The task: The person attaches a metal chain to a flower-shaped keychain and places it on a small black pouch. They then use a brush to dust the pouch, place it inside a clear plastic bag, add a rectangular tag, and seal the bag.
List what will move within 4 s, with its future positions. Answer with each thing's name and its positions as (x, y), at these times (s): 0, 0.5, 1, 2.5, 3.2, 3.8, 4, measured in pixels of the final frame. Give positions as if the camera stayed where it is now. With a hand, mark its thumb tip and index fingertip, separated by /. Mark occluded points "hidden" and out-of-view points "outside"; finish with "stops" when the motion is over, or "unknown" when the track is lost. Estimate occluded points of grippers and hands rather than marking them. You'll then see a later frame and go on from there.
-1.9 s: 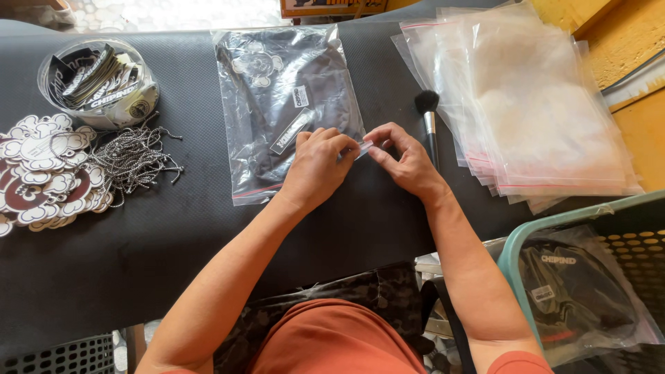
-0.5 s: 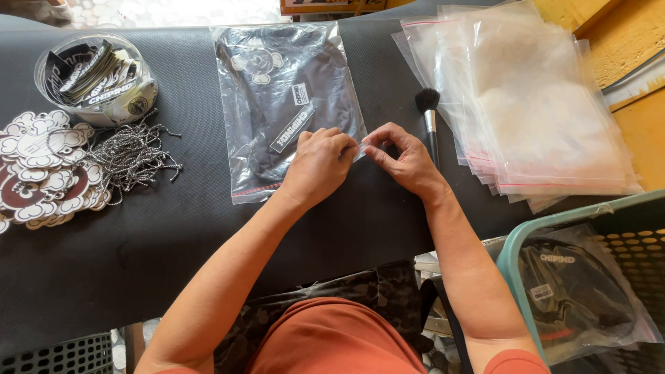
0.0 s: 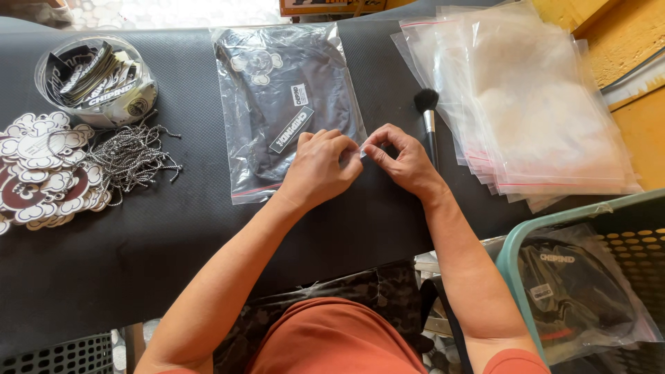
left hand: (360, 157)/(353, 158) (362, 157)/(354, 159) (364, 155)/(354, 160) (356, 190)/(352, 180) stops
right hand: (363, 148)/(365, 147) (365, 149)/(368, 152) (366, 155)/(366, 149) (373, 172)/(387, 169) (370, 169)/(386, 169) (367, 175)/(365, 172) (369, 181)/(361, 175)

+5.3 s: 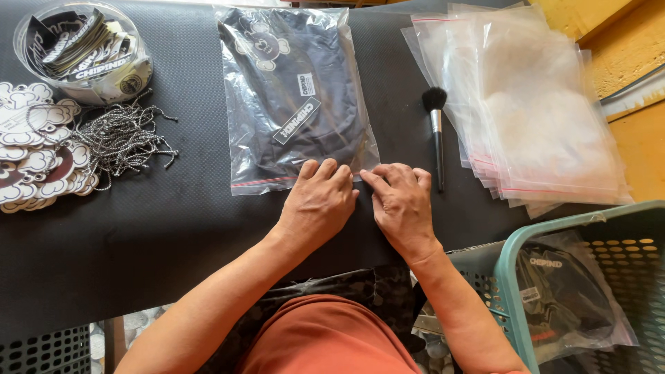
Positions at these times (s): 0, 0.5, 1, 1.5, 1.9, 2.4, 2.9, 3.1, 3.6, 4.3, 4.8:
left hand: (358, 190)/(346, 181) (359, 191)/(347, 182) (358, 188)/(347, 178) (346, 189)/(341, 177) (346, 189)/(338, 181) (346, 190)/(339, 188) (344, 190)/(339, 182) (340, 197)/(335, 178) (303, 182)/(306, 178) (334, 183)/(333, 172) (335, 173)/(330, 177)
right hand: (376, 188)/(362, 174) (373, 188)/(357, 175) (371, 186)/(353, 176) (380, 187)/(364, 170) (376, 192)/(362, 176) (371, 192)/(354, 177) (366, 193)/(347, 178) (368, 194)/(349, 177) (375, 190)/(379, 164) (357, 174)/(355, 170) (350, 174)/(351, 171)

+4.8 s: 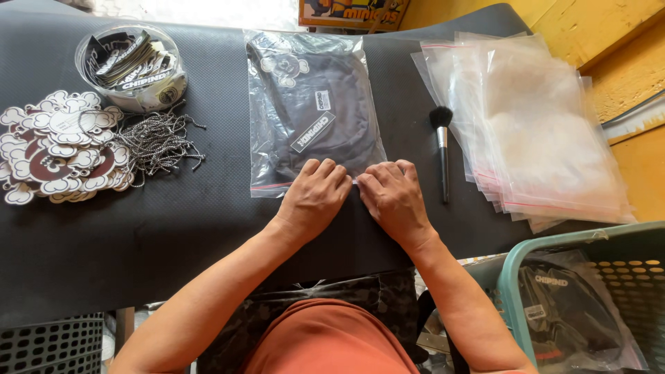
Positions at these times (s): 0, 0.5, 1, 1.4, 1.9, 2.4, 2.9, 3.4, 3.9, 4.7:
left hand: (347, 181)/(341, 184) (345, 181)/(341, 185) (345, 179)/(341, 185) (340, 180)/(336, 185) (334, 177)/(329, 184) (321, 182)/(317, 191) (314, 190)/(317, 195) stops
right hand: (360, 183)/(361, 180) (360, 180)/(361, 180) (352, 180)/(355, 181) (353, 181)/(354, 174) (350, 179)/(352, 180) (353, 186)/(352, 185) (361, 191)/(349, 187) (359, 195)/(347, 187) (356, 196)/(340, 188) (355, 198)/(337, 187)

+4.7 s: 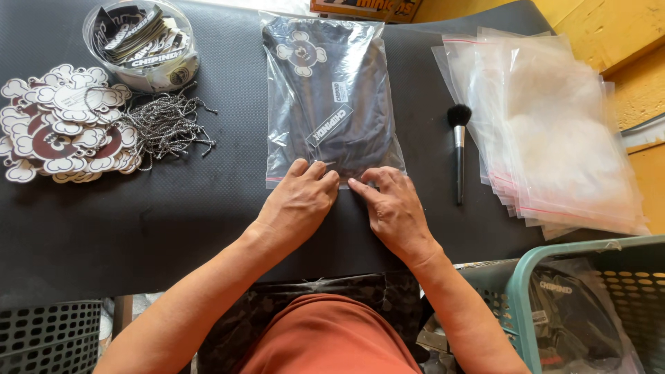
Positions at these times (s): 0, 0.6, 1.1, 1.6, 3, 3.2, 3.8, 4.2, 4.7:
clear zip bag containing black pouch and tags: (329, 101) (329, 101) (329, 101) (330, 102) (339, 134) (350, 134) (354, 141) (318, 174) (328, 185)
left hand: (327, 188)/(330, 191) (326, 189)/(330, 192) (327, 188)/(331, 185) (325, 189)/(330, 184) (341, 224)/(339, 207) (328, 211)/(338, 178) (327, 193)/(325, 196) (382, 237)/(368, 221) (289, 128)/(265, 106)
right hand: (368, 194)/(350, 183) (376, 196)/(366, 183) (375, 196)/(364, 179) (369, 197)/(348, 179) (379, 192)/(358, 195) (392, 186)/(385, 193) (398, 191)/(401, 202) (415, 154)/(408, 158) (368, 107)/(368, 100)

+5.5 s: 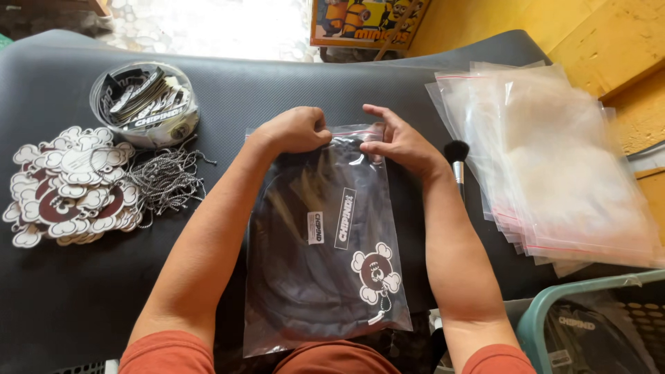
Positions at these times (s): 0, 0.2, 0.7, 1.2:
left hand: (333, 136)/(320, 135) (350, 134)/(339, 135) (352, 130)/(350, 131) (351, 135)/(347, 133)
right hand: (362, 149)/(363, 107) (364, 144)/(363, 118) (380, 130)/(377, 111) (362, 141)/(362, 125)

